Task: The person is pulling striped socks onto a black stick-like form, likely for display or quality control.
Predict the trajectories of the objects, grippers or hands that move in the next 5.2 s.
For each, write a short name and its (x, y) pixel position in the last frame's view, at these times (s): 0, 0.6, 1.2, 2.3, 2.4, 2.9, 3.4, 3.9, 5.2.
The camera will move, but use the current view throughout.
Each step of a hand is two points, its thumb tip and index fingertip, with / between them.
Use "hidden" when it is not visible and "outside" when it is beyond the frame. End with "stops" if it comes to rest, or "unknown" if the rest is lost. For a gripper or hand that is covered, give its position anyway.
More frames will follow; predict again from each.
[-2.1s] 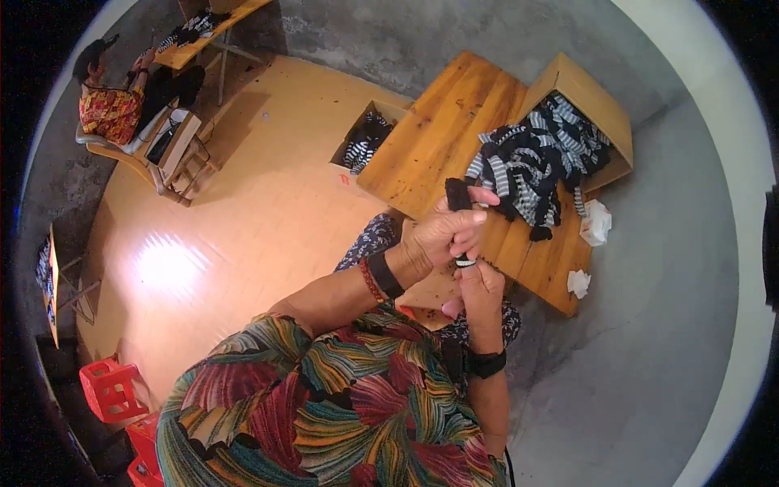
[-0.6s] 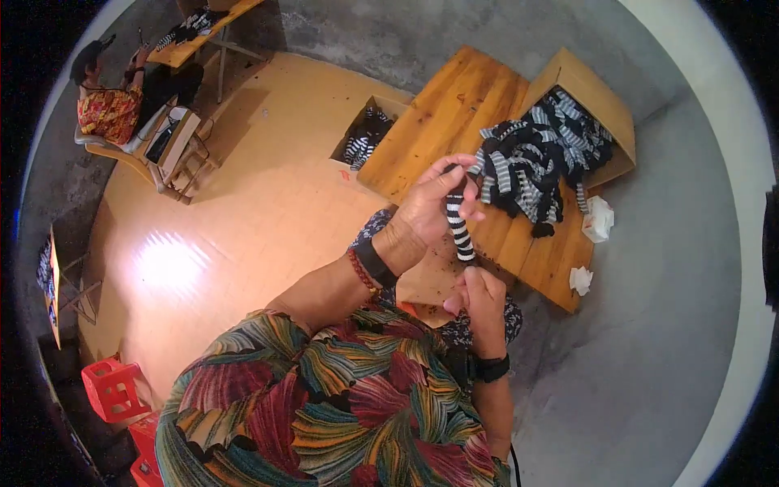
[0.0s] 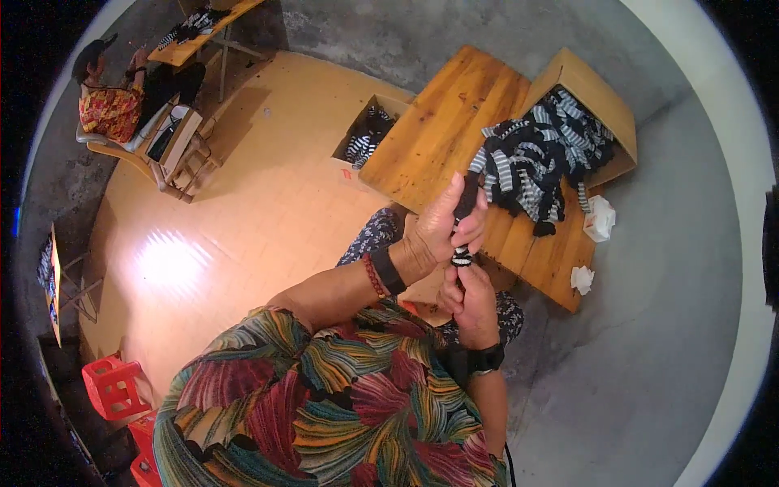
black and white striped sock: (464, 219) (474, 219) (483, 211) (467, 231) (467, 235) (473, 229) (466, 223) (476, 218) (473, 209)
thin black stick form: (460, 284) (468, 279) (476, 274) hidden hidden (467, 281) (469, 281) (470, 281) hidden
left hand: (460, 179)/(483, 200) (477, 205)/(486, 185) (478, 206)/(489, 167) (477, 172)/(489, 180) (479, 174)/(492, 185) (471, 174)/(501, 199) (484, 194)/(490, 171) (491, 201)/(502, 191) (482, 165)/(486, 161)
right hand: (464, 261)/(453, 276) (471, 256)/(459, 271) (482, 255)/(468, 271) (478, 279)/(468, 296) (479, 279)/(471, 294) (472, 262)/(462, 282) (475, 273)/(465, 291) (475, 256)/(463, 278) (474, 251)/(460, 270)

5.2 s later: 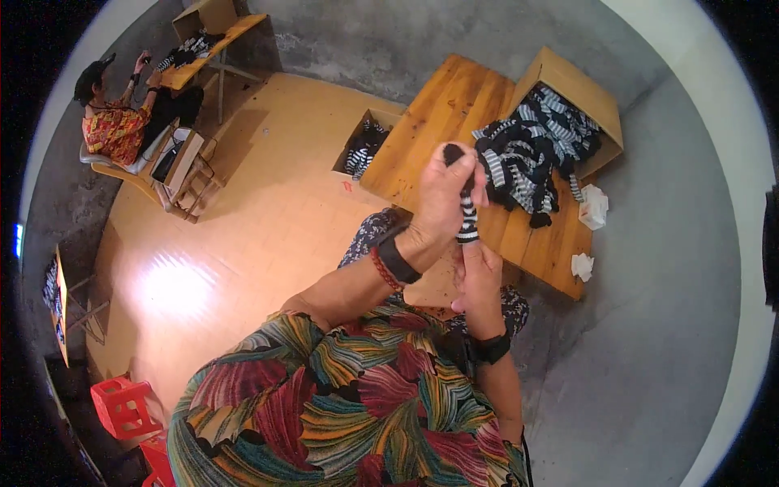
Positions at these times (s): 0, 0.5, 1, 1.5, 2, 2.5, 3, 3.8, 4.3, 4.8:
black and white striped sock: (466, 198) (463, 196) (454, 195) (452, 196) (456, 199) (458, 207) (458, 209) (462, 212) (455, 212) (463, 200)
left hand: (469, 156)/(473, 152) (462, 151)/(477, 154) (461, 156)/(466, 146) (447, 144)/(462, 154) (451, 150)/(465, 166) (446, 156)/(454, 170) (453, 164)/(459, 153) (457, 151)/(470, 174) (449, 153)/(457, 181) (453, 160)/(464, 166)

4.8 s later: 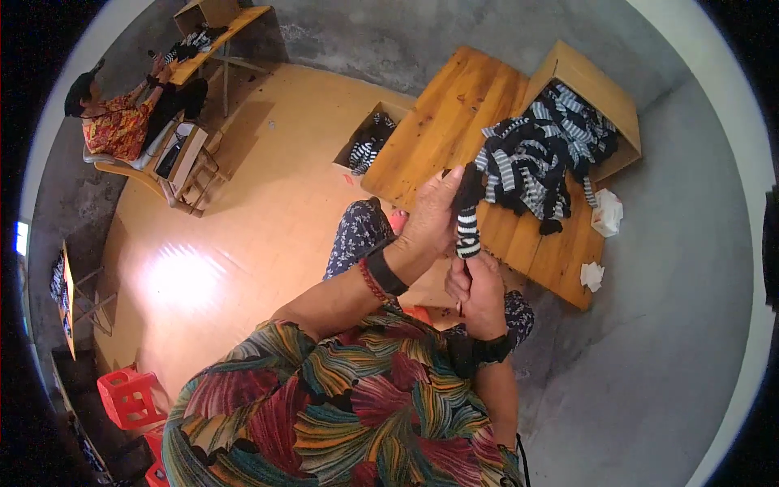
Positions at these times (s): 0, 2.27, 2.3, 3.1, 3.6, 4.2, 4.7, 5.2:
black and white striped sock: (467, 212) (475, 220) (476, 220) (480, 215) (477, 221) (479, 218) (481, 223) (469, 211)
left hand: (457, 169)/(469, 174) (470, 164)/(490, 179) (469, 165)/(491, 180) (486, 189)/(500, 182) (475, 170)/(489, 188) (488, 192)/(495, 185) (479, 184)/(491, 183) (467, 170)/(480, 174)
right hand: (473, 249)/(462, 270) (486, 267)/(476, 288) (485, 266)/(475, 287) (480, 259)/(469, 282) (481, 266)/(472, 288) (484, 255)/(470, 278) (484, 264)/(472, 283) (476, 260)/(466, 277)

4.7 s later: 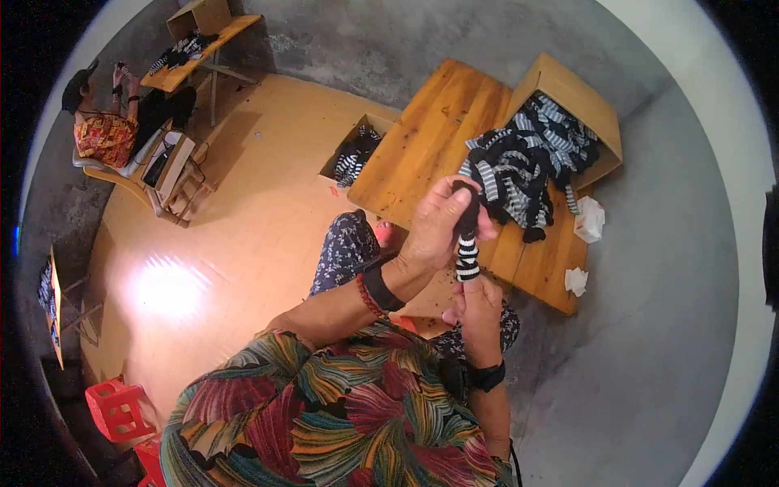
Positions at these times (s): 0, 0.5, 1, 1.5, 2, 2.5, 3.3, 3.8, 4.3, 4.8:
black and white striped sock: (467, 233) (456, 222) (467, 231) (465, 228) (456, 231) (440, 218) (468, 221) (468, 228) (460, 232) (452, 238)
left hand: (465, 195)/(477, 194) (454, 181)/(466, 185) (462, 205)/(472, 206) (473, 194)/(482, 186) (451, 185)/(465, 201) (436, 177)/(449, 187) (450, 170)/(480, 163) (467, 162)/(481, 184) (462, 173)/(479, 180) (440, 174)/(451, 184)
right hand: (470, 273)/(459, 292) (463, 269)/(453, 286) (469, 269)/(460, 291) (472, 267)/(460, 286) (460, 268)/(452, 287) (453, 277)/(443, 286) (473, 279)/(466, 303) (457, 277)/(448, 293) (462, 284)/(453, 306) (454, 291)/(448, 316)

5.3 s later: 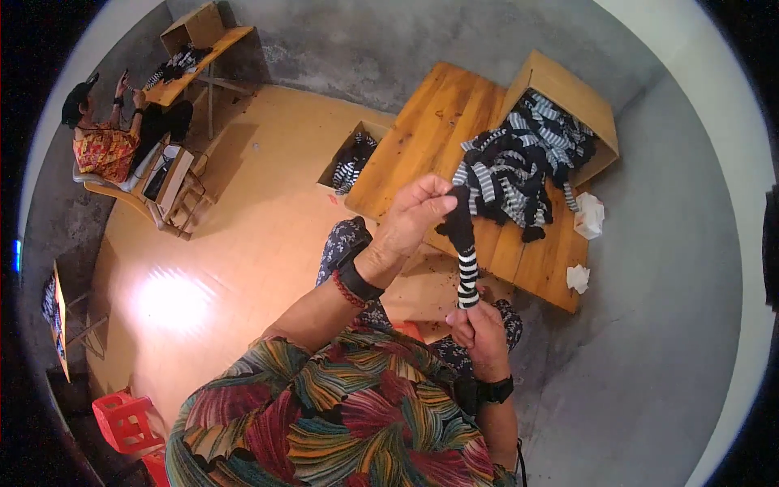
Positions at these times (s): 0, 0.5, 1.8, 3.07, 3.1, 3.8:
black and white striped sock: (465, 245) (459, 239) (452, 253) (448, 246) (449, 247) (441, 234)
left hand: (453, 204)/(452, 200) (453, 201)/(454, 204) (453, 204)/(448, 220) (442, 193)/(453, 204) (441, 196)/(452, 206) (442, 209)/(449, 217)
right hand: (471, 302)/(465, 320) (454, 290)/(448, 311) (483, 301)/(476, 317) (463, 292)/(460, 309) (459, 291)/(456, 308) (449, 275)/(443, 294)

